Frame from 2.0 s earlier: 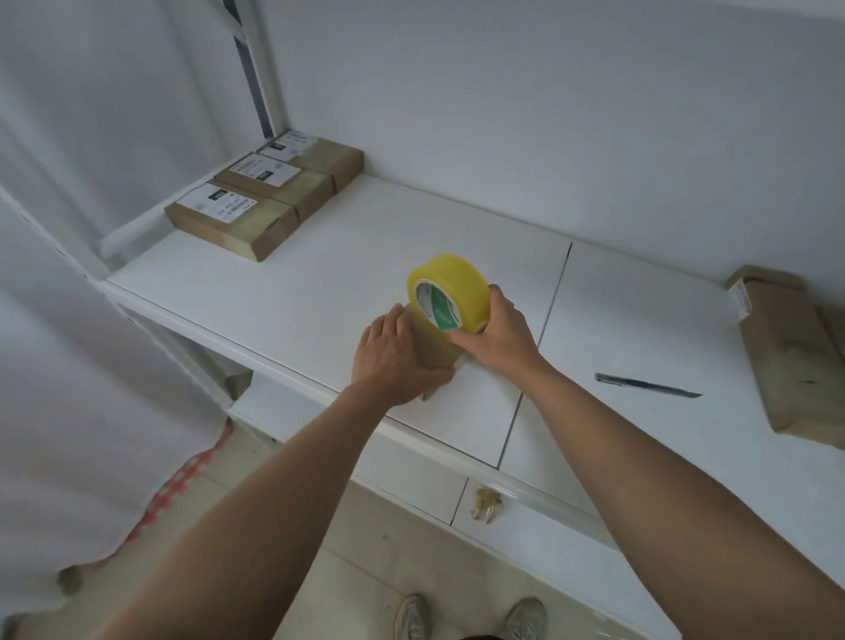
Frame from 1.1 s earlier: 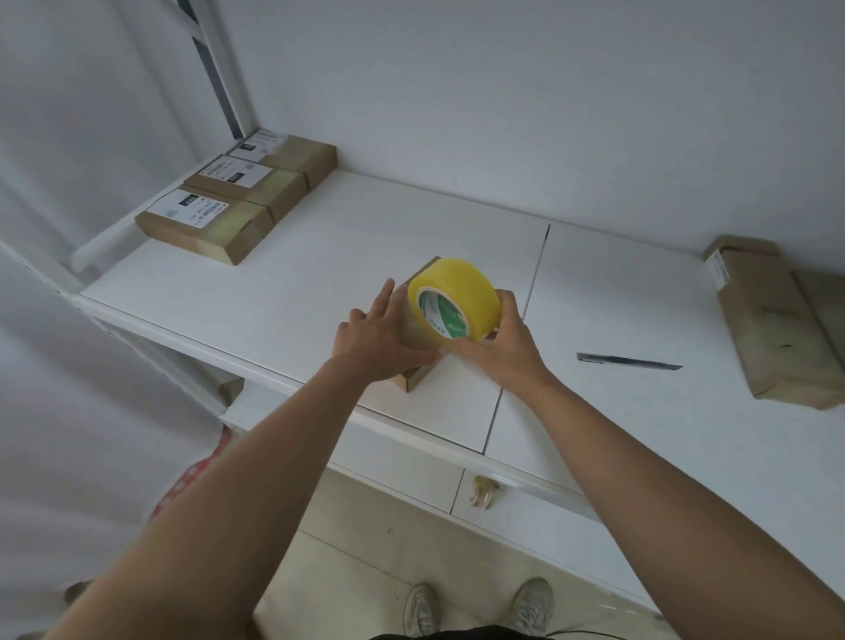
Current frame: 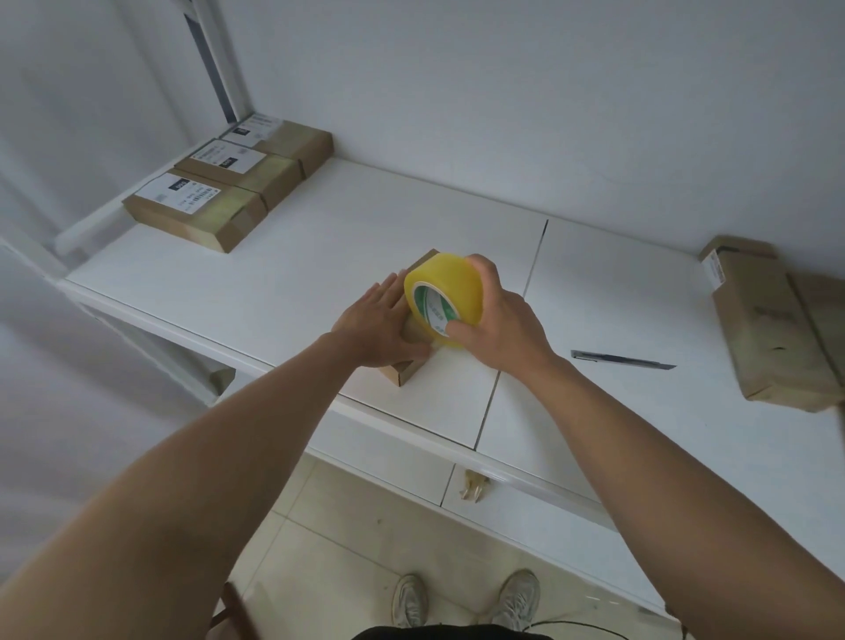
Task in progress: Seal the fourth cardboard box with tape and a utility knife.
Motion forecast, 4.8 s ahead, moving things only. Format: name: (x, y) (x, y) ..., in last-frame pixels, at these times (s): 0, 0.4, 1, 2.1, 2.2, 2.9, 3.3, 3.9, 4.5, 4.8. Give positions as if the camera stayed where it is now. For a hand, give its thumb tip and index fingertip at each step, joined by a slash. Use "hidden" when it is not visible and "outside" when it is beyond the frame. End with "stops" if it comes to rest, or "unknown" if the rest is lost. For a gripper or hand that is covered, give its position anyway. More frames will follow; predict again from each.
yellow tape roll: (444, 296) (439, 296) (447, 296) (471, 312) (479, 304) (499, 326) (504, 340) (516, 347) (523, 356) (534, 357)
flat cardboard box with white label: (411, 325) (409, 322) (410, 318) (409, 310) (411, 315) (419, 320) (421, 318) (419, 321) (429, 320) (430, 321)
left hand: (433, 347)/(420, 274) (433, 346)/(421, 277) (435, 342)/(432, 292) (437, 335)/(447, 303) (448, 336)/(452, 301) (455, 337)/(462, 301) (457, 339)/(463, 298) (450, 355)/(454, 302) (451, 364)/(472, 312) (465, 370)/(465, 311)
right hand: (450, 319)/(469, 256) (449, 314)/(461, 249) (432, 334)/(477, 272) (469, 339)/(499, 293) (478, 325)/(510, 276) (500, 355)/(529, 288) (504, 361)/(536, 297) (524, 372)/(550, 312) (518, 378)/(549, 322) (523, 378)/(554, 323)

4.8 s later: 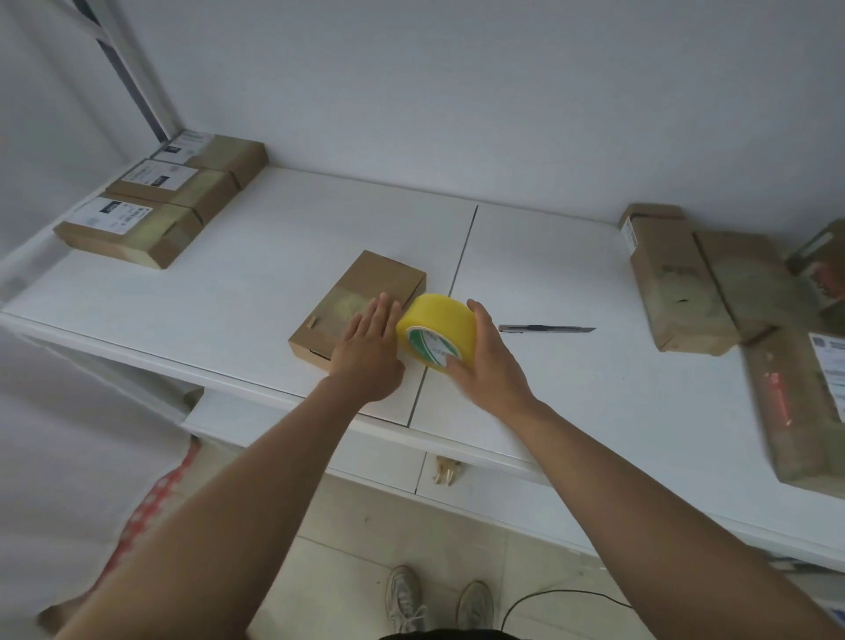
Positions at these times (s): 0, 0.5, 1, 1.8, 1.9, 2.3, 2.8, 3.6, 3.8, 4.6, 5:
yellow tape roll: (437, 331) (506, 363) (584, 393) (618, 415) stops
flat cardboard box with white label: (358, 311) (362, 313) (359, 313) (361, 315) (367, 317) (381, 330) (406, 333) (424, 337) stops
slim metal utility knife: (547, 329) (547, 329) (547, 329) (541, 329) (539, 330) (540, 305) (546, 251) (526, 280) (514, 296) (508, 304) (531, 279)
left hand: (396, 354)/(391, 299) (414, 356)/(389, 297) (404, 343)/(388, 299) (398, 312)/(396, 305) (399, 314)/(400, 312) (412, 324)/(415, 321) (443, 328)/(438, 321) (443, 329)/(443, 314) stops
right hand: (446, 354)/(470, 300) (522, 374)/(519, 317) (591, 391)/(591, 341) (519, 311)/(512, 309) (529, 325)/(532, 326) (545, 310)/(538, 306) (554, 244)/(555, 230) (529, 257)/(527, 272) (509, 282)/(507, 291) (501, 292)/(500, 293) (521, 267)/(521, 275)

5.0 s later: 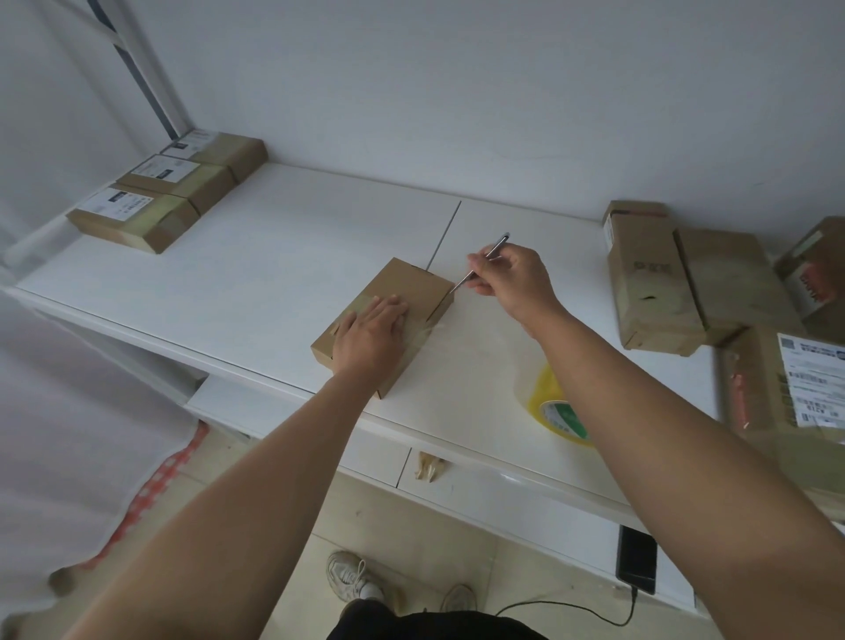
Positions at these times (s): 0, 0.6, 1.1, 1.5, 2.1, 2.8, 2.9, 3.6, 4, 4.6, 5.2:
flat cardboard box with white label: (383, 323) (382, 323) (384, 324) (383, 324) (379, 323) (379, 322) (380, 322) (376, 321) (377, 321) (382, 323) (404, 311)
slim metal utility knife: (477, 267) (506, 290) stops
left hand: (394, 314)/(404, 303) (396, 318)/(404, 303) (399, 321)/(403, 302) (400, 318)/(404, 304) (417, 325)/(399, 301) (418, 347)/(398, 300) (434, 342)/(398, 298) (464, 359)/(441, 327) (421, 320)/(401, 287) (414, 342)/(376, 291) (396, 312)/(386, 309)
right hand: (471, 256)/(473, 264) (488, 301)/(498, 300) (453, 334)/(458, 340) (454, 331)/(458, 337) (464, 348)/(481, 345) (467, 353)/(490, 359) (464, 352)/(491, 358) (456, 348)/(493, 351) (473, 297)/(486, 306) (423, 312)/(448, 323) (434, 277)/(445, 271)

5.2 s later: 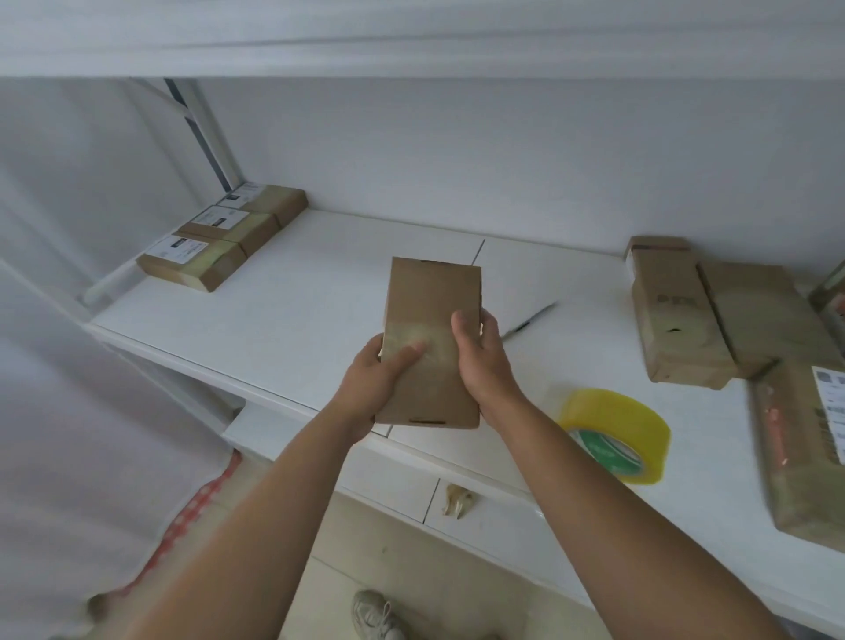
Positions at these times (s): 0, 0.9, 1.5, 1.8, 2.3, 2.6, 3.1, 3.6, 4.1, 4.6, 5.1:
flat cardboard box with white label: (430, 343) (373, 378) (375, 365) (341, 367) (343, 378) (349, 376) (355, 375) (355, 380) (351, 380) (319, 343) (316, 361)
left hand: (423, 344)/(414, 341) (371, 373)/(399, 366) (357, 354)/(388, 352) (305, 349)/(325, 365) (300, 356)/(311, 347) (314, 366)/(319, 336) (315, 364)/(321, 333) (313, 367)/(318, 337) (310, 364)/(311, 334) (288, 363)/(250, 297) (289, 361)/(285, 319)
right hand: (459, 312)/(469, 306) (384, 331)/(417, 332) (403, 296)/(418, 295) (344, 332)/(383, 336) (329, 343)/(358, 337) (337, 322)/(375, 332) (328, 335)/(375, 335) (331, 324)/(376, 333) (321, 330)/(366, 339) (306, 355)/(334, 327) (276, 310)/(320, 340)

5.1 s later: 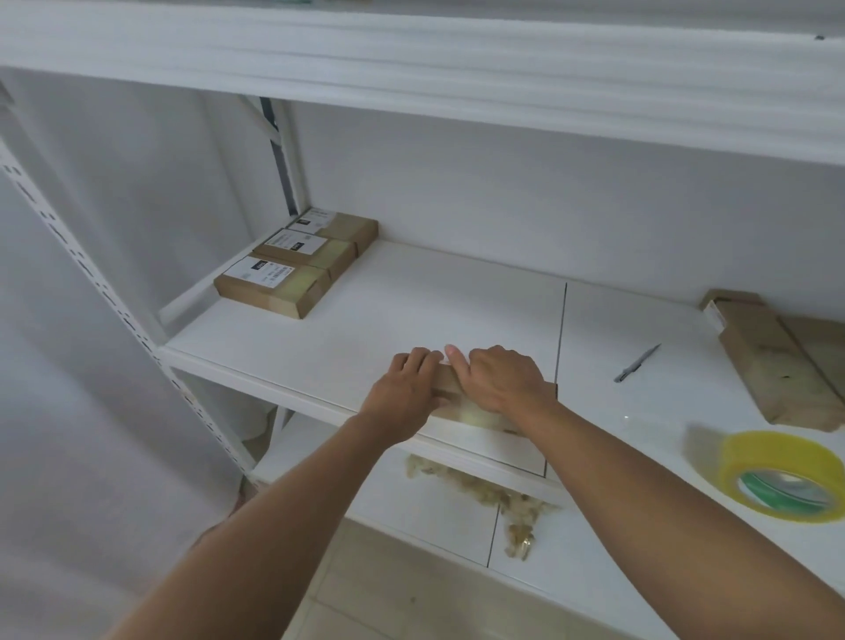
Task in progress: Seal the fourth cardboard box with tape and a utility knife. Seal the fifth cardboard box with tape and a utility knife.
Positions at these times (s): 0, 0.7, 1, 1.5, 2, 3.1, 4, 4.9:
flat cardboard box with white label: (473, 397) (468, 409) (469, 409) (467, 411) (408, 421) (205, 291) (157, 282) (311, 311)
left hand: (445, 397)/(435, 353) (434, 441)/(418, 414) (435, 400)/(422, 381) (436, 396)/(405, 363) (402, 376)/(378, 344) (210, 309)/(192, 309) (213, 302)/(210, 279) (598, 404)/(593, 374)
right hand: (450, 345)/(478, 377) (455, 375)/(475, 376) (447, 377)/(470, 377) (450, 359)/(471, 378) (414, 342)/(423, 393) (281, 316)/(292, 321) (267, 321)/(282, 322) (638, 373)/(630, 375)

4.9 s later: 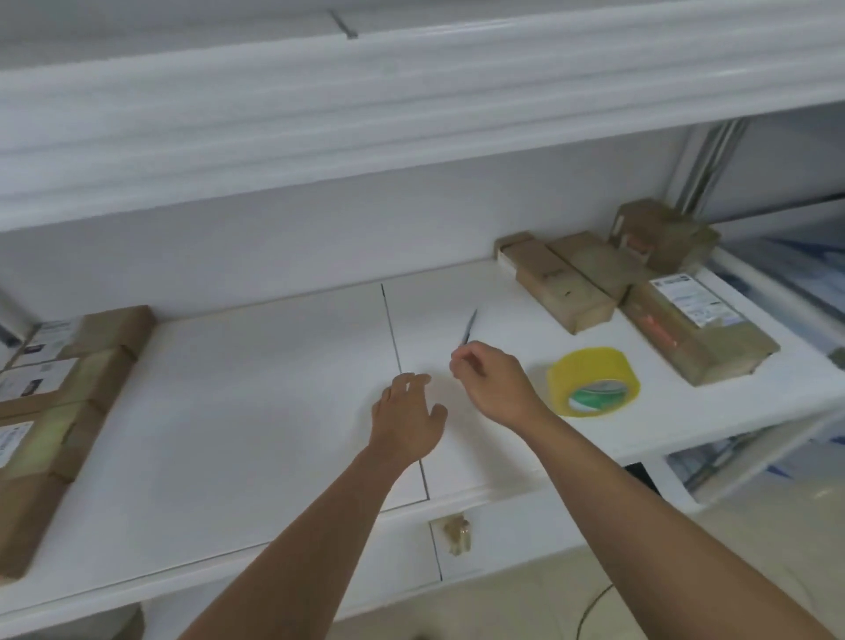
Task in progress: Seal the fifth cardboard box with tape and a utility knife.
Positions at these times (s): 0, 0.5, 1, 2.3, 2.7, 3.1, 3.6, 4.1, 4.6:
plain flat cardboard box: (601, 264) (601, 264) (611, 260) (428, 327) (346, 427) (350, 450) (354, 440) (352, 443) (355, 452)
left hand: (439, 403)/(426, 374) (521, 332)/(509, 312) (558, 318)/(535, 309) (404, 316)/(383, 329) (315, 414)/(304, 431) (329, 436)/(299, 409) (345, 433)/(295, 441) (346, 429)/(306, 427) (354, 443)/(349, 431)
right hand: (454, 362)/(450, 366) (609, 293)/(609, 311) (627, 269)/(637, 275) (468, 340)/(464, 318) (366, 441)/(380, 422) (378, 430)/(357, 406) (373, 391)/(364, 380) (378, 401)/(372, 397) (366, 407)/(358, 400)

